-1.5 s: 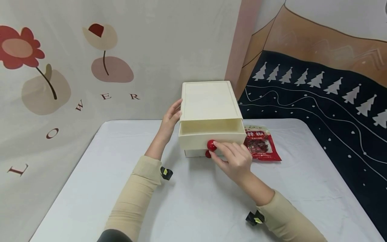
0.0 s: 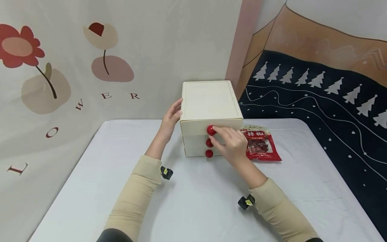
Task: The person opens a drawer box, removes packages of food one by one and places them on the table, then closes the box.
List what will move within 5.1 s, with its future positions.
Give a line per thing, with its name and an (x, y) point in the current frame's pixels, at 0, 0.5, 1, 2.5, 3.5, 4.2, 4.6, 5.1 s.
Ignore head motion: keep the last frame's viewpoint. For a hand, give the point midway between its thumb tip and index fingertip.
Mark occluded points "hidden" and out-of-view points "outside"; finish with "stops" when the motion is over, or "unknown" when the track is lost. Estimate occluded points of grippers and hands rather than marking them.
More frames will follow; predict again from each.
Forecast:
right hand: (207, 131) (207, 129) (207, 130) (210, 142) (205, 144) (205, 145) (205, 147) (206, 150)

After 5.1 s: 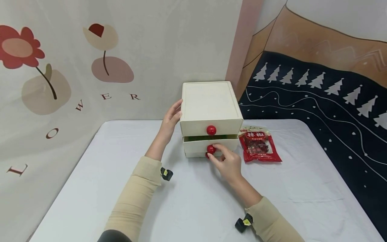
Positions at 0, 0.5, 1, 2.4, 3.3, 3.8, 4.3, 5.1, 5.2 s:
cream drawer with red knob: (210, 147) (211, 149) (212, 151) (213, 159) (214, 166) (215, 171) (215, 174) (215, 181) (215, 182)
right hand: (205, 151) (206, 153) (206, 156) (207, 166) (209, 175) (210, 180) (210, 185) (210, 192) (210, 192)

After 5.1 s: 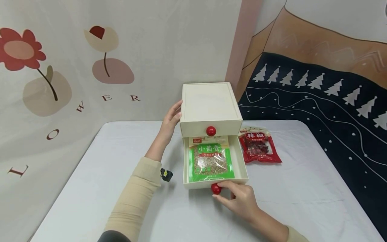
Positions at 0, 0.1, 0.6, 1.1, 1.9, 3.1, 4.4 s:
right hand: (210, 193) (210, 193) (210, 195) (210, 197) (210, 198) (222, 185) (218, 155)

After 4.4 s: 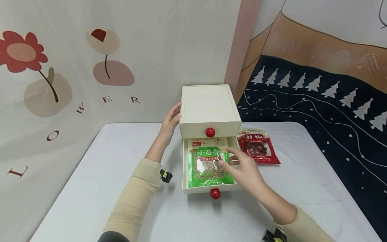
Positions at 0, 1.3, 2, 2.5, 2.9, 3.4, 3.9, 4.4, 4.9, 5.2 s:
right hand: (217, 155) (212, 152) (211, 151) (212, 150) (210, 151) (208, 154) (207, 157) (208, 155) (212, 152) (214, 153)

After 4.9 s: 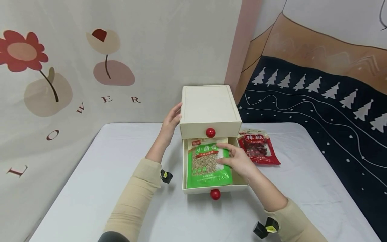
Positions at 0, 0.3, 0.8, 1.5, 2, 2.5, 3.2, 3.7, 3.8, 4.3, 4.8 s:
green fennel seed packet: (209, 163) (209, 163) (213, 165) (221, 170) (228, 172) (237, 172) (249, 170) (258, 167) (260, 166) (267, 164) (275, 164)
right hand: (212, 153) (214, 153) (218, 156) (226, 160) (233, 165) (242, 165) (255, 165) (266, 163) (268, 162) (275, 160) (284, 160)

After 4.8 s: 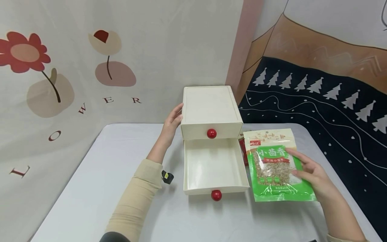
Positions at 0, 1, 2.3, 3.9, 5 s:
green fennel seed packet: (276, 165) (291, 158) (302, 154) (299, 150) (297, 149)
right hand: (285, 161) (298, 155) (307, 150) (301, 144) (301, 142)

